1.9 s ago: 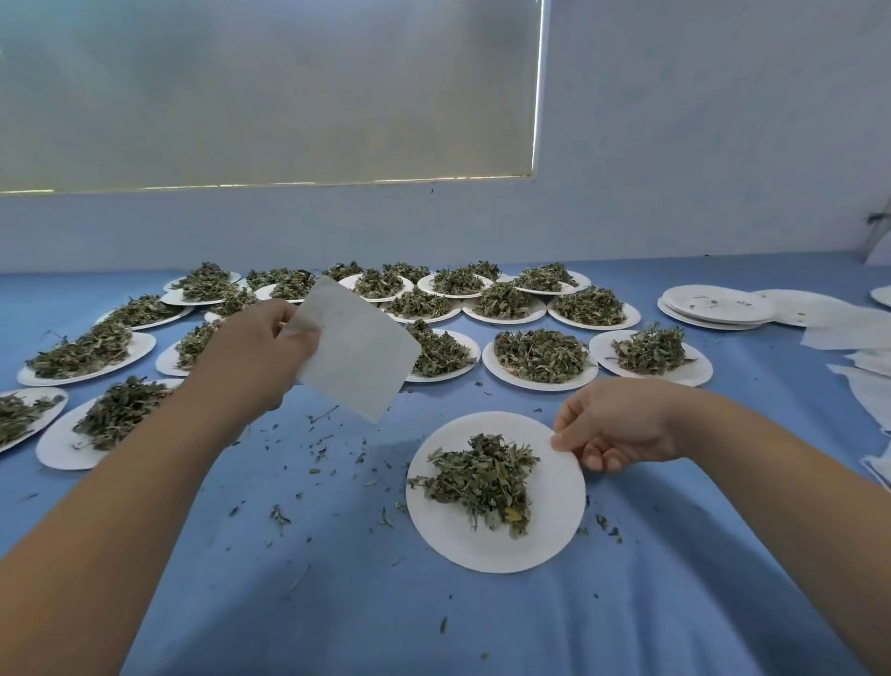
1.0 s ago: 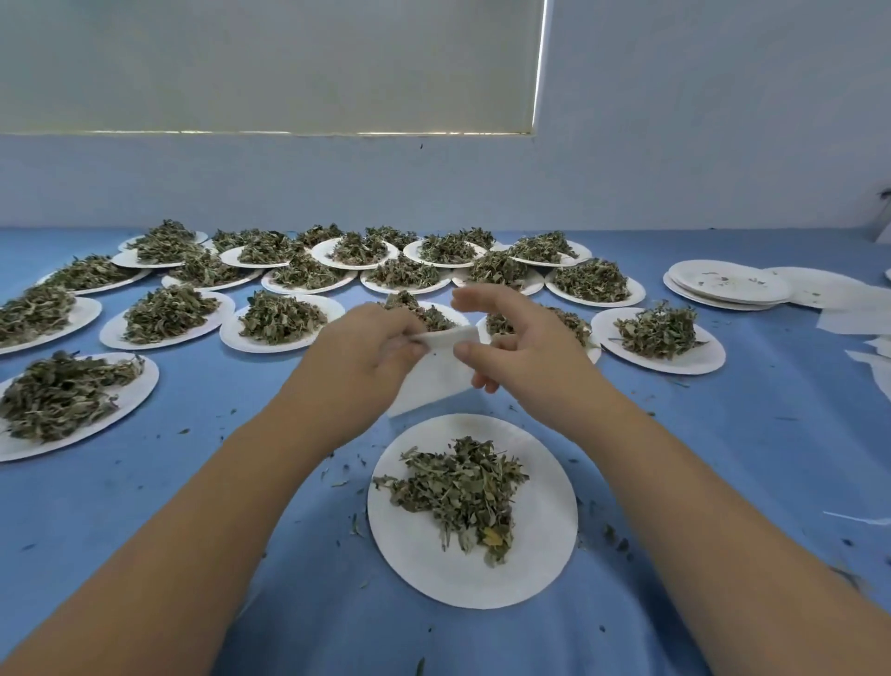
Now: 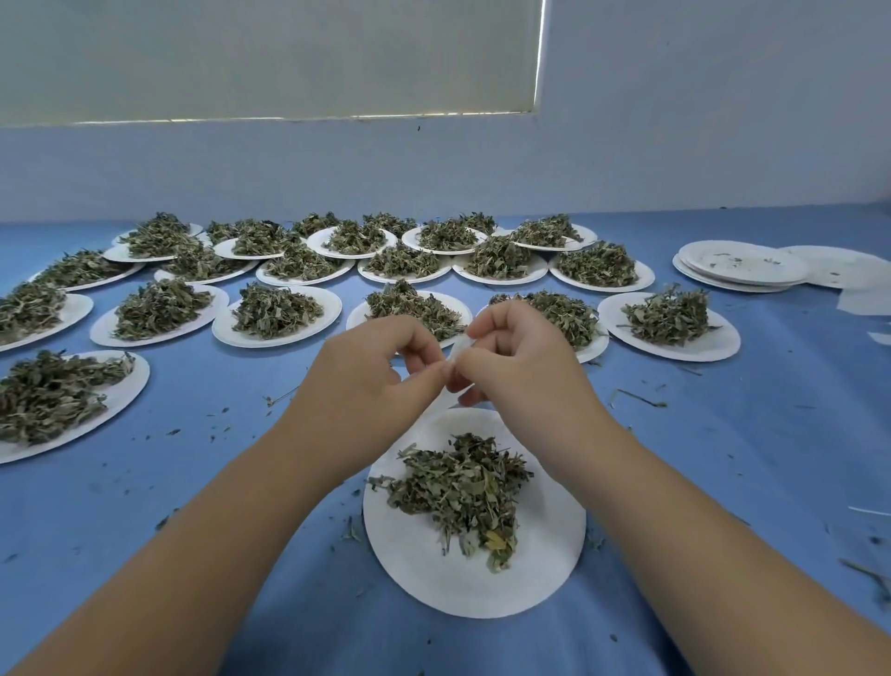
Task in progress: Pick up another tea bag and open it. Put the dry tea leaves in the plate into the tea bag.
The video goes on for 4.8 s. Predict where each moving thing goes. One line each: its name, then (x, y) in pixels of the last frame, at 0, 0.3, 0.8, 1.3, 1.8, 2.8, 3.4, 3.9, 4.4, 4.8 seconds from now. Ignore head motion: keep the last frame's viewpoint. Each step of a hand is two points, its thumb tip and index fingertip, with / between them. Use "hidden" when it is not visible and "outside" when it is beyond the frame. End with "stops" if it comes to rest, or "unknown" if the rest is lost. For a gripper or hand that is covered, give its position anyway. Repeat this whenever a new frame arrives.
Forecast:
white tea bag pouch: (445, 379) (431, 374) (433, 379) (423, 360) (401, 353) (426, 367) (403, 367) (412, 384) (418, 391) (418, 394)
left hand: (450, 361)/(442, 372) (409, 333)/(405, 349) (411, 373)/(410, 375) (398, 351)/(399, 356) (352, 334)/(364, 331) (398, 339)/(415, 348) (374, 323)/(388, 330) (385, 344)/(397, 355) (389, 352)/(403, 362) (393, 352)/(404, 365)
right hand: (457, 358)/(465, 337) (468, 364)/(464, 334) (457, 363)/(457, 330) (414, 340)/(438, 286) (407, 364)/(412, 292) (410, 368)/(423, 335) (433, 499)/(412, 424) (420, 517)/(400, 452) (433, 494)/(410, 472) (442, 470)/(428, 479)

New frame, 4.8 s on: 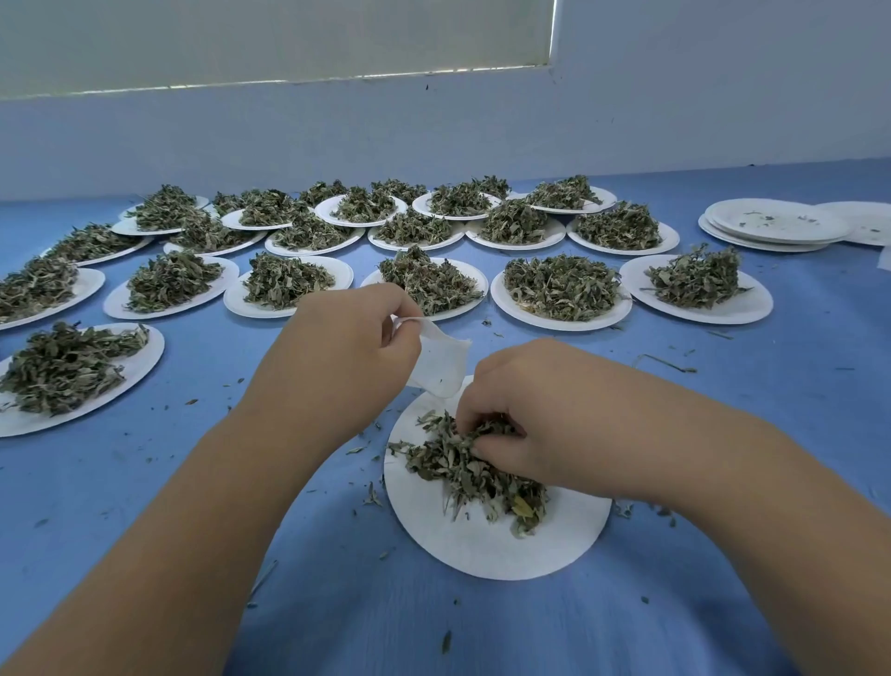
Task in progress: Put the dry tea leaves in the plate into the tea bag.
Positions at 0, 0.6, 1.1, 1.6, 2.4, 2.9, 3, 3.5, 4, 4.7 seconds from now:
white tea bag pouch: (437, 358) (447, 358) (454, 364) (453, 369) (461, 365) (461, 364) (461, 363) (455, 378) (453, 347) (461, 355)
dried green tea leaves: (476, 457) (494, 372) (480, 362) (470, 366) (469, 381) (468, 378) (468, 377) (460, 383) (451, 357) (449, 362)
left hand: (410, 316)/(422, 328) (417, 318)/(432, 330) (437, 326)/(446, 344) (435, 332)/(449, 352) (439, 331)/(448, 355) (439, 331)/(448, 353) (439, 331)/(448, 353) (439, 331)/(451, 353) (425, 316)/(439, 338) (432, 315)/(447, 334)
right hand: (465, 434)/(450, 443) (479, 366)/(483, 373) (454, 365)/(445, 366) (453, 368)/(455, 348) (438, 453)/(472, 365) (479, 375)/(489, 343) (477, 368)/(484, 345) (449, 363)/(444, 370) (464, 368)/(450, 365) (448, 329)/(497, 323)

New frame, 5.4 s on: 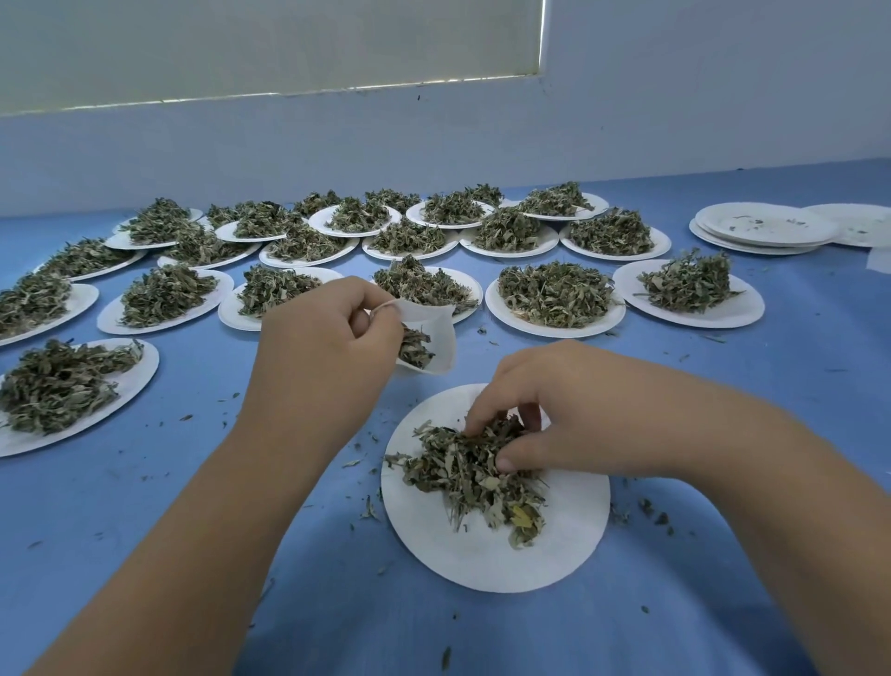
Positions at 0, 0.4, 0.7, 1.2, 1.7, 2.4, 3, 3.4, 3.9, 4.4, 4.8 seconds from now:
white tea bag pouch: (423, 336) (426, 340) (429, 343) (448, 355) (467, 369) (466, 387) (449, 350) (453, 352) (482, 362) (450, 351) (437, 347)
dried green tea leaves: (480, 466) (492, 444) (499, 415) (479, 368) (482, 375) (471, 396) (451, 362) (453, 363) (481, 475) stops
left hand: (383, 306)/(406, 328) (387, 310)/(407, 332) (390, 311)/(409, 335) (421, 330)/(430, 352) (448, 347)/(457, 366) (444, 352)/(465, 365) (420, 321)/(427, 346) (419, 326)/(430, 349) (455, 345)/(472, 365) (434, 319)/(447, 344) (407, 310)/(432, 321)
right hand: (481, 463)/(446, 431) (480, 448)/(458, 437) (484, 417)/(467, 406) (478, 365)/(467, 350) (454, 386)/(474, 359) (458, 378)/(458, 383) (441, 439)/(477, 360) (465, 389)/(477, 382) (454, 393)/(504, 361) (426, 336)/(439, 338) (413, 330)/(417, 343)

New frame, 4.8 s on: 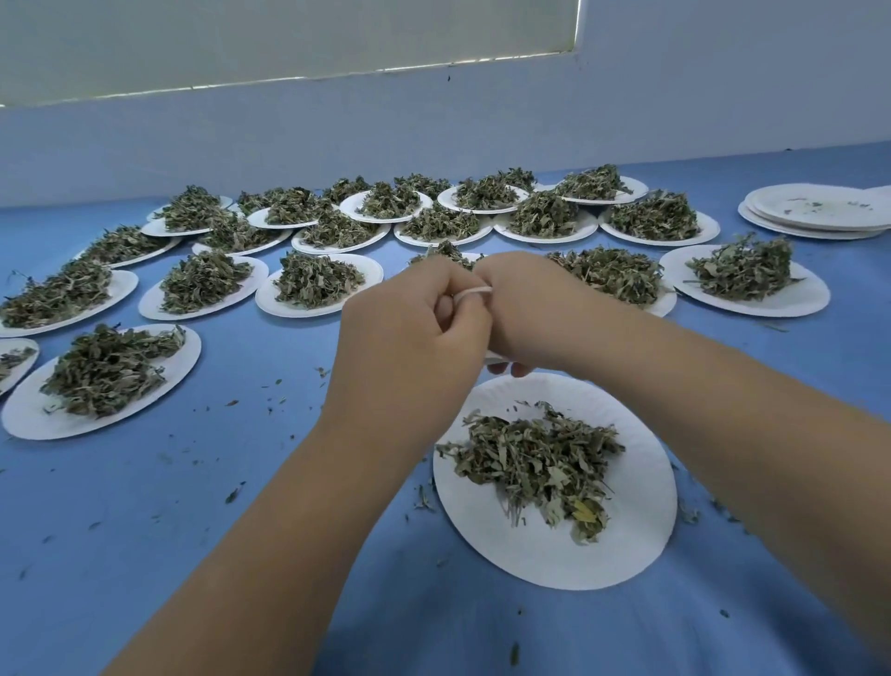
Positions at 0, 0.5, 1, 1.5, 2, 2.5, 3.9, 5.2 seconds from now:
white tea bag pouch: (490, 334) (453, 297) (455, 302) (461, 307) (472, 314) (470, 315) (533, 354) (520, 357)
dried green tea leaves: (540, 467) (540, 467) (503, 468) (479, 469) (479, 473) (519, 417) (557, 348) (539, 357)
left hand: (463, 295)/(489, 307) (405, 267)/(430, 279) (408, 272)/(430, 285) (415, 277)/(437, 293) (424, 282)/(452, 296) (426, 284)/(450, 296) (502, 328)/(531, 344) (499, 326)/(525, 348)
right hand: (461, 316)/(465, 330) (475, 384)/(484, 384) (463, 490)/(437, 459) (458, 482)/(426, 442) (471, 466)/(443, 467) (482, 436)/(453, 410) (524, 364)/(521, 337) (521, 358)/(503, 331)

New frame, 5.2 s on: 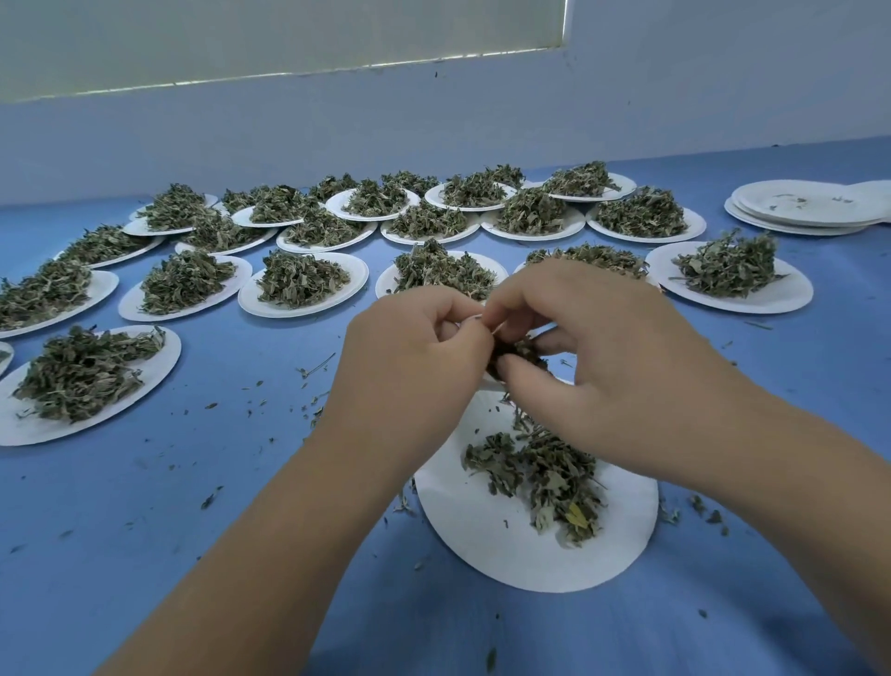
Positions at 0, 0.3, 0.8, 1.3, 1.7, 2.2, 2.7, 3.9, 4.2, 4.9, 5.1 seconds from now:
white tea bag pouch: (498, 357) (492, 355) (526, 349) (494, 341) (461, 326) (489, 335) (468, 312) (443, 315) (444, 322) (464, 338) (464, 338)
dried green tea leaves: (517, 357) (506, 368) (527, 369) (510, 345) (478, 314) (493, 329) (468, 310) (555, 477) (563, 478) (527, 484) (522, 487)
left hand: (478, 325)/(503, 348) (478, 321)/(499, 343) (499, 324)/(519, 345) (464, 303)/(488, 321) (432, 281)/(455, 299) (466, 303)/(487, 320) (436, 282)/(464, 294) (405, 276)/(430, 291) (410, 279)/(435, 292) (427, 298)/(455, 315) (428, 302)/(458, 316)
right hand: (499, 358)/(480, 330) (509, 349)/(474, 324) (487, 353)/(495, 305) (509, 285)/(514, 284) (473, 366)/(505, 308) (499, 340)/(502, 326) (491, 326)/(470, 316) (525, 439)/(515, 423) (576, 566)/(487, 434) (528, 491)/(493, 490) (527, 477)/(502, 487)

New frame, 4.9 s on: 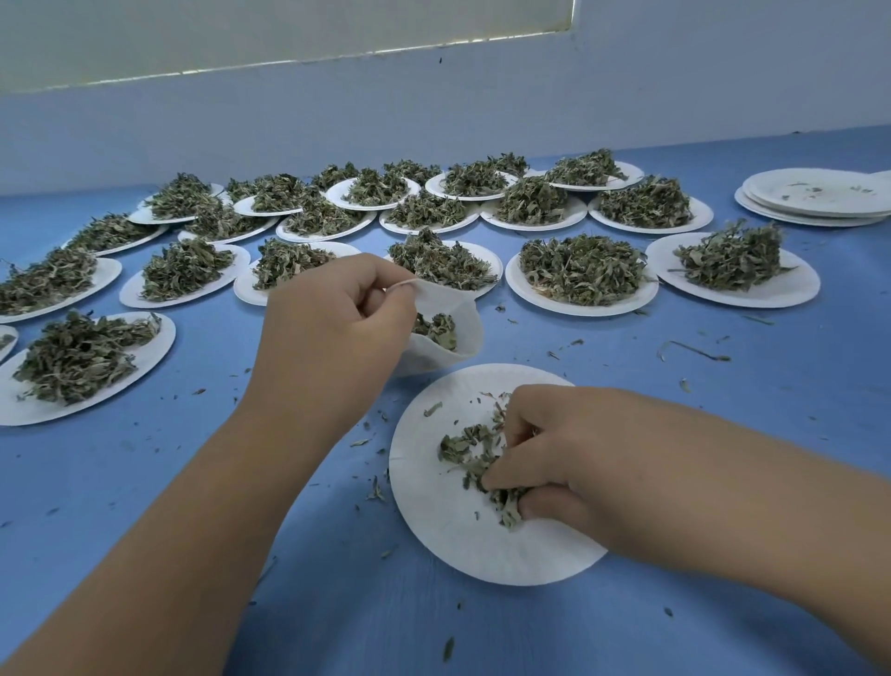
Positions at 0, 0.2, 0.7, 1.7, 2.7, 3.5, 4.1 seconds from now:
white tea bag pouch: (440, 328) (441, 328) (454, 337) (459, 335) stops
dried green tea leaves: (501, 477) (496, 479) (524, 444) (462, 320) (454, 329) (453, 333) (471, 348)
left hand: (404, 287)/(430, 304) (405, 291)/(433, 306) (419, 297)/(443, 317) (425, 307)/(455, 319) (429, 307)/(450, 328) (431, 295)/(456, 309) (439, 291)/(457, 308)
right hand: (500, 483)/(467, 481) (499, 470)/(477, 479) (508, 456)/(489, 449) (436, 335)/(454, 296) (451, 344)/(455, 305) (445, 350)/(433, 323) (440, 382)/(434, 342)

